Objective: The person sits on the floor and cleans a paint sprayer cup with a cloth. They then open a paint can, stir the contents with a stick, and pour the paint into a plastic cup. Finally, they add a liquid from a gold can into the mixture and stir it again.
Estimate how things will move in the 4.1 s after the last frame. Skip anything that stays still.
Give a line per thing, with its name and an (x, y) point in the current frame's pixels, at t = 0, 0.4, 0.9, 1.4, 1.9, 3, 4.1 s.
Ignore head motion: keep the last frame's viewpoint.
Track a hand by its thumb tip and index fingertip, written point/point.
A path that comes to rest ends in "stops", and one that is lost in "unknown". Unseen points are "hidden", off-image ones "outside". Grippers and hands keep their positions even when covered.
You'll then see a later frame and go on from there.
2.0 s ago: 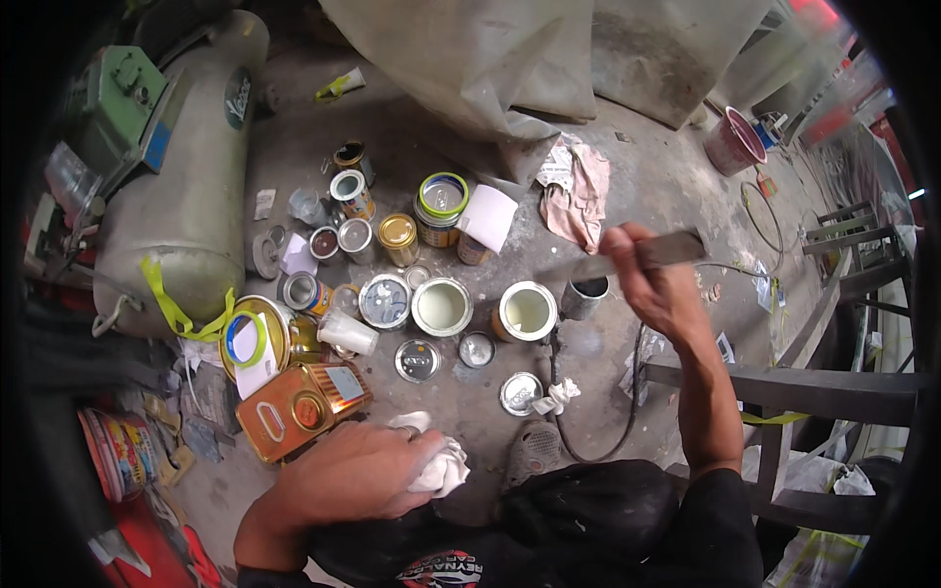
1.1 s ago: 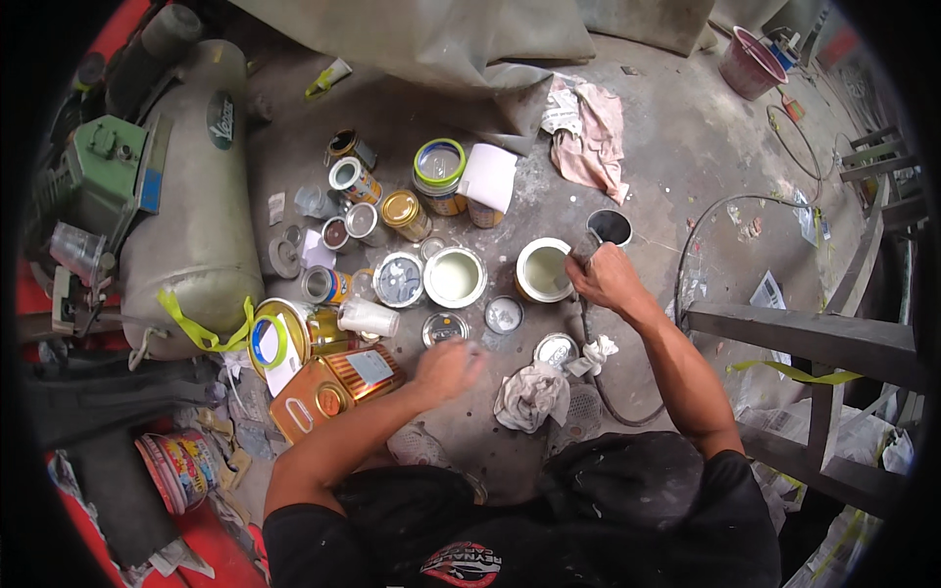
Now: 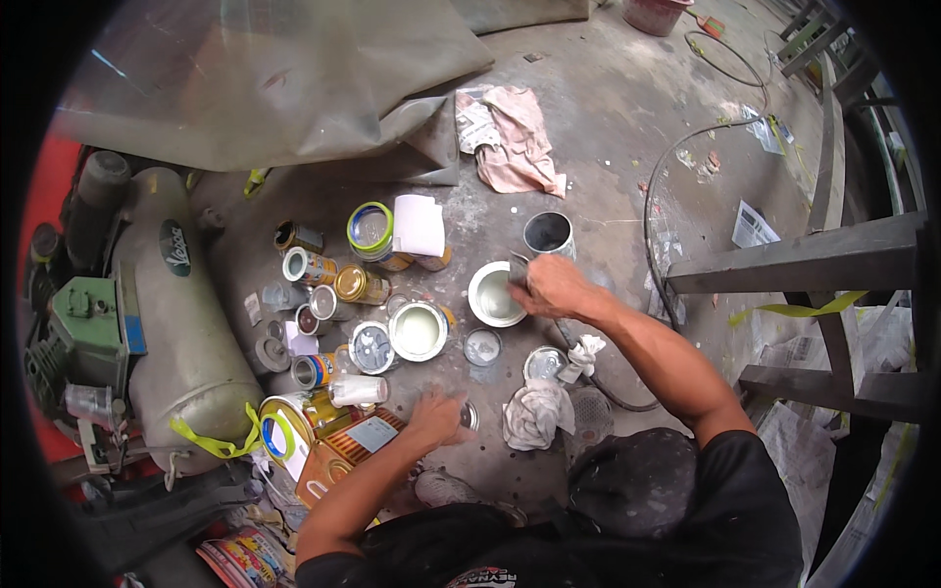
flat metal stirring stick: (518, 273) (517, 283) (523, 277) (526, 291) (597, 249) (538, 278) (528, 278)
round silver paint can lid: (462, 417) (363, 337) (370, 322) (370, 297) (368, 302) (423, 325) (424, 319)
left hand: (471, 439)/(460, 392) (373, 360)/(342, 336) (387, 332)/(359, 339) (374, 314)/(354, 322) (378, 315)/(361, 322) (431, 360)/(415, 303) (452, 350)/(430, 284)
right hand: (520, 292)/(527, 286) (512, 292)/(521, 287) (520, 289)/(533, 286) (516, 299)/(526, 296) (619, 228)/(605, 241) (523, 289)/(526, 284) (518, 285)/(519, 283)

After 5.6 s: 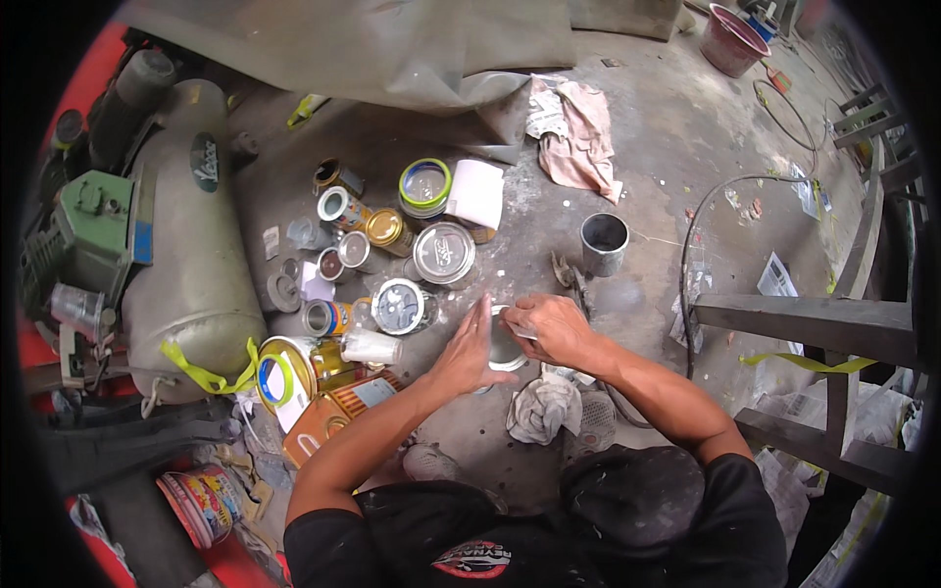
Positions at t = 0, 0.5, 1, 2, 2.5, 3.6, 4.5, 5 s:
flat metal stirring stick: (515, 326) (531, 335) (536, 327) (517, 332) (514, 333) (544, 291) (520, 335) (525, 315)
translucent plastic cup: (370, 347) (370, 347) (370, 347) (370, 347) (370, 347) (357, 338) (310, 303) (249, 335)
left hand: (506, 382)/(481, 298) (260, 378)/(251, 361) (360, 472)/(351, 455) (310, 518)/(337, 495) (348, 502)/(373, 487) (380, 330)/(360, 350) (336, 328)/(322, 285) (343, 318)/(317, 283)
right hand: (515, 330)/(514, 325) (518, 340)/(519, 336) (521, 328)/(520, 324) (517, 341)/(518, 334) (512, 338)/(511, 329) (523, 305)/(530, 292) (509, 346)/(516, 341) (520, 333)/(512, 326)

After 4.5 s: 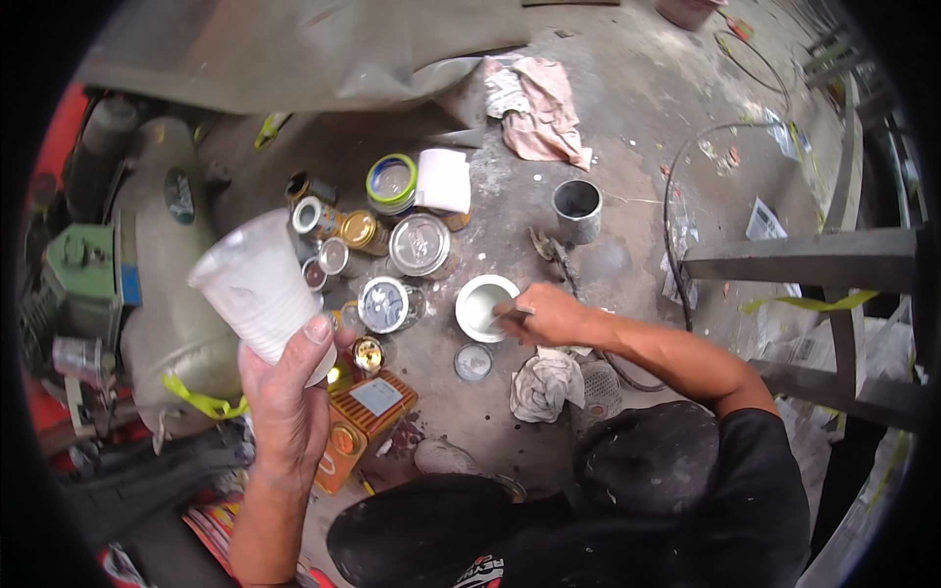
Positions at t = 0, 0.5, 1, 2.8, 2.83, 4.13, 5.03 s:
flat metal stirring stick: (510, 312) (513, 291) (512, 285) (520, 280) (519, 279) (510, 268) (506, 265)
translucent plastic cup: (268, 294) (232, 335) (244, 331) (295, 311) (294, 312) (325, 296) (332, 295)
left hand: (313, 325)/(298, 287) (323, 316)/(295, 287) (311, 310)/(312, 284) (387, 303)/(340, 260) (386, 304)/(341, 260) (388, 304)/(345, 264) (395, 305)/(354, 263)
right hand: (500, 324)/(508, 319) (510, 310)/(501, 304) (507, 289)/(500, 283) (508, 285)/(508, 280) (512, 288)/(511, 278) (503, 281)/(504, 273) (501, 278)/(509, 270)

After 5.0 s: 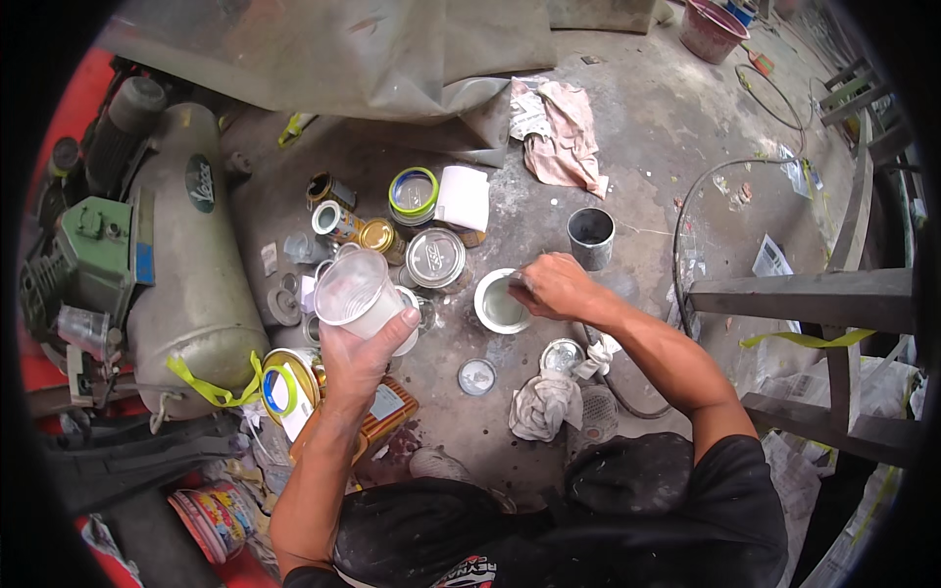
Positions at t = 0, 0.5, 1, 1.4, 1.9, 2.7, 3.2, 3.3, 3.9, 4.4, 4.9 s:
flat metal stirring stick: (519, 285) (514, 288) (519, 273) (516, 276) (508, 270) (505, 281) (514, 264) (505, 271) (512, 305) (524, 275) (526, 275)
yellow and blue paint can: (503, 301) (503, 301) (503, 301) (503, 301) (503, 301) (498, 275) (500, 277) (500, 277) (517, 298) (529, 284) (529, 284)
translucent plastic cup: (362, 297) (360, 299) (360, 297) (363, 295) (358, 301) (364, 300) (365, 298) (366, 298) (363, 295) (316, 299) (343, 297)
left hand: (414, 313)/(376, 268) (408, 313)/(372, 272) (404, 313)/(368, 269) (407, 312)/(368, 269) (405, 314)/(365, 272) (410, 316)/(370, 273) (412, 314)/(373, 273) (413, 314)/(374, 273) (415, 317)/(376, 273) (357, 293)/(322, 266) (386, 301)/(347, 267)

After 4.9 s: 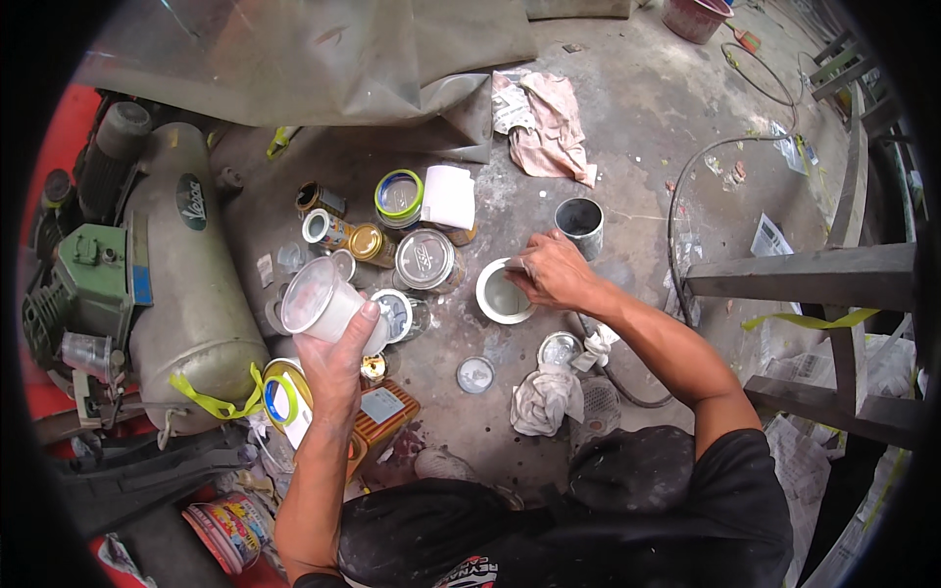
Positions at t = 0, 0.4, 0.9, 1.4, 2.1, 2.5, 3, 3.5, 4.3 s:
flat metal stirring stick: (516, 270) (519, 272) (520, 265) (514, 278) (515, 264) (510, 267) (514, 261) (516, 254) (512, 251)
yellow and blue paint can: (506, 291) (506, 291) (506, 291) (506, 291) (506, 291) (506, 291) (506, 291) (506, 291) (502, 269)
translucent plastic cup: (329, 306) (330, 303) (330, 303) (338, 302) (343, 304) (343, 302) (347, 299) (350, 298) (361, 308)
left hand: (371, 307)/(333, 276) (372, 306)/(335, 274) (377, 307)/(337, 273) (384, 311)/(347, 277) (389, 309)/(349, 275) (390, 310)/(351, 275) (395, 310)/(357, 278) (395, 310)/(357, 276) (399, 313)/(367, 280)
right hand: (515, 286)/(517, 278) (513, 288)/(522, 284) (518, 282)/(519, 274) (509, 291)/(506, 282) (518, 277)/(521, 273) (508, 278)/(512, 271) (506, 269)/(520, 265) (506, 265)/(517, 263) (505, 261)/(527, 263)

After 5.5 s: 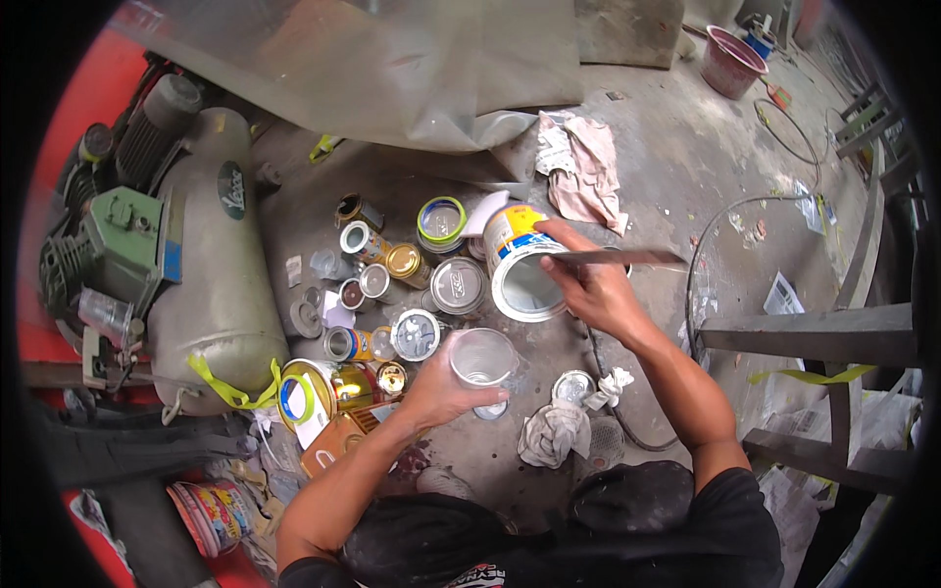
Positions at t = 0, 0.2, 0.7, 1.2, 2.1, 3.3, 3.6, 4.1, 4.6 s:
flat metal stirring stick: (610, 257) (616, 285) (610, 357) (612, 393) (625, 425) (640, 449) (643, 331) (624, 330) (635, 315)
yellow and blue paint can: (525, 263) (494, 259) (459, 280) (451, 282) (446, 294) (444, 306) (460, 288) (468, 291) (472, 293)
translucent plastic cup: (482, 360) (498, 368) (494, 370) (495, 372) (501, 386) (505, 383) (506, 382) (506, 381) (510, 400)
left hand: (506, 395)/(484, 340) (521, 399)/(499, 345) (525, 401)/(509, 340) (526, 401)/(502, 334) (529, 396)/(510, 333) (525, 392)/(518, 340) (531, 406)/(516, 340) (532, 422)/(522, 353) (523, 440)/(534, 374)
right hand: (544, 264)/(539, 231) (529, 273)/(520, 227) (507, 315)/(490, 261) (513, 324)/(487, 275) (506, 333)/(492, 296) (501, 357)/(493, 313) (511, 309)/(507, 254) (508, 302)/(508, 257) (515, 305)/(515, 259)

